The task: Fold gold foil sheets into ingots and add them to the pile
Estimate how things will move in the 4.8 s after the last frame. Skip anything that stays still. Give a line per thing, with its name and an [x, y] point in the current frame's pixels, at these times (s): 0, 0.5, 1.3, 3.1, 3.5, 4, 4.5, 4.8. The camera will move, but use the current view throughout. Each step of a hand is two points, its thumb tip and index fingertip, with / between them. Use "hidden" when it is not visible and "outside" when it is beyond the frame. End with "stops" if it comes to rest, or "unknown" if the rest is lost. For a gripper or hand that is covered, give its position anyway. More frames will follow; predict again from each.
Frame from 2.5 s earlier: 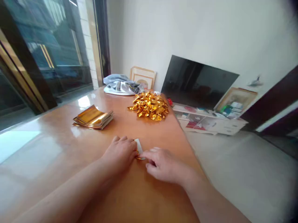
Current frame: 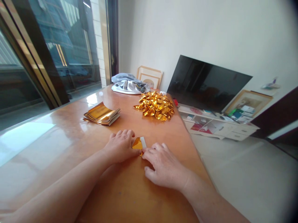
gold foil sheet: [139, 146] [139, 146] [139, 146] [140, 145] [139, 152] [130, 214] hidden outside
left hand: [141, 150]/[134, 140] [135, 148]/[132, 139] [133, 140]/[132, 142] unknown
right hand: [149, 168]/[147, 164] [148, 168]/[145, 163] [149, 166]/[143, 160] [144, 146]/[145, 146] [148, 150]/[151, 149] [146, 222]/[143, 202] unknown

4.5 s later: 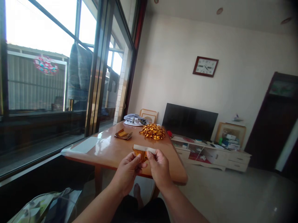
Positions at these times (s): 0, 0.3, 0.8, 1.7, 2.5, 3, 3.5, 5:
gold foil sheet: [143, 153] [144, 155] [143, 158] [146, 165] [145, 168] [147, 168] [147, 166] [151, 163]
left hand: [143, 155]/[142, 155] [145, 158]/[143, 159] [146, 162]/[144, 162] [141, 163]/[141, 163] [140, 161]/[140, 162] [141, 161]/[141, 162] [142, 161]/[141, 163] [144, 167]/[144, 169]
right hand: [149, 152]/[149, 155] [148, 156]/[149, 158] [149, 160]/[148, 156] [151, 165]/[152, 163] [152, 166]/[151, 164] [154, 164]/[153, 162] [154, 164]/[156, 160] [156, 161]/[157, 160]

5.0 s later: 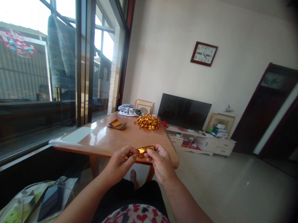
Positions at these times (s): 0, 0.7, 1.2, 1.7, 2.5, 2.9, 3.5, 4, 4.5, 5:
gold foil sheet: [144, 151] [144, 154] [143, 155] [143, 159] [142, 160] [144, 158] [144, 157] [144, 156] [142, 162] [140, 165]
left hand: [137, 155]/[137, 157] [142, 153]/[141, 153] [142, 154]/[140, 158] [143, 156]/[141, 160] [143, 155]/[142, 160] [142, 156]/[146, 156] [138, 154]/[137, 151] [132, 150]/[133, 149] [142, 157]/[140, 161] [144, 156]/[142, 159]
right hand: [148, 149]/[151, 148] [147, 151]/[148, 151] [145, 152]/[147, 151] [148, 150]/[148, 153] [146, 151]/[146, 155] [150, 149]/[149, 154] [153, 149]/[153, 153] [154, 148]/[153, 152] [147, 153]/[147, 154] [146, 153]/[146, 157]

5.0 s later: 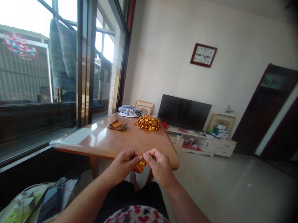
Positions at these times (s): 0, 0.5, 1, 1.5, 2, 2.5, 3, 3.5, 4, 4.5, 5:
gold foil sheet: [140, 166] [135, 161] [138, 157] [141, 154] [140, 155] [141, 154] [141, 153] [141, 156] [138, 162] [140, 161] [141, 157]
left hand: [144, 157]/[142, 161] [137, 152]/[135, 158] [137, 149]/[136, 155] [142, 151]/[141, 154] [143, 153]/[142, 157] [142, 152]/[141, 155] [140, 154]/[140, 157] [142, 155]/[141, 158] [140, 152]/[140, 157] [141, 153]/[141, 159] [142, 154]/[141, 157]
right hand: [146, 154]/[146, 158] [149, 150]/[145, 154] [144, 154]/[142, 155] [146, 151]/[143, 149] [145, 153]/[142, 151] [145, 153]/[142, 150] [145, 154]/[142, 156] [144, 150]/[144, 153] [143, 153]/[143, 156] [147, 152]/[147, 154] [145, 154]/[144, 155]

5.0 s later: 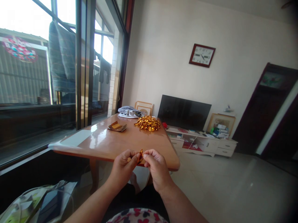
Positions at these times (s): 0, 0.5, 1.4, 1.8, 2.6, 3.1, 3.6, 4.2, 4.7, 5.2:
gold foil sheet: [141, 158] [141, 158] [141, 159] [141, 159] [141, 165] [137, 169] [133, 167] [129, 171] [134, 158] [135, 156]
left hand: [141, 155]/[140, 159] [141, 154]/[140, 158] [143, 156]/[141, 160] [142, 156]/[141, 159] [142, 157]/[140, 163] [140, 159]/[138, 165] [137, 159]/[135, 164] [134, 161]/[132, 166] [126, 151]/[130, 156] [128, 153]/[131, 156]
right hand: [145, 155]/[144, 156] [147, 154]/[148, 152] [145, 155]/[144, 155] [145, 155]/[144, 156] [143, 156]/[143, 156] [141, 155]/[140, 159] [143, 152]/[142, 157] [134, 158]/[136, 165] [144, 149]/[143, 156] [147, 148]/[146, 154]

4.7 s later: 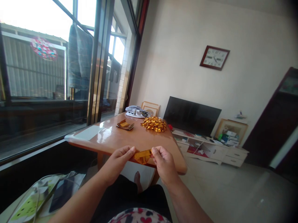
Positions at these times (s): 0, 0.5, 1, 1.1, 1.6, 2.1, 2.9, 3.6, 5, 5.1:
gold foil sheet: [143, 157] [145, 155] [142, 161] [143, 162] [142, 163] [144, 158] [143, 161] [142, 162] [140, 154] [140, 154]
left hand: [136, 149]/[140, 155] [138, 151]/[141, 155] [142, 156]/[142, 162] [143, 157]/[142, 163] [141, 155]/[140, 161] [142, 154]/[140, 156] [143, 154]/[141, 156] [144, 153]/[143, 159] [136, 146]/[135, 153] [135, 147]/[134, 151]
right hand: [153, 149]/[152, 156] [157, 148]/[155, 154] [146, 155]/[147, 153] [144, 157]/[143, 160] [144, 158]/[144, 162] [148, 154]/[148, 158] [146, 156]/[145, 161] [145, 157]/[145, 162] [155, 151]/[151, 153] [154, 153]/[150, 154]

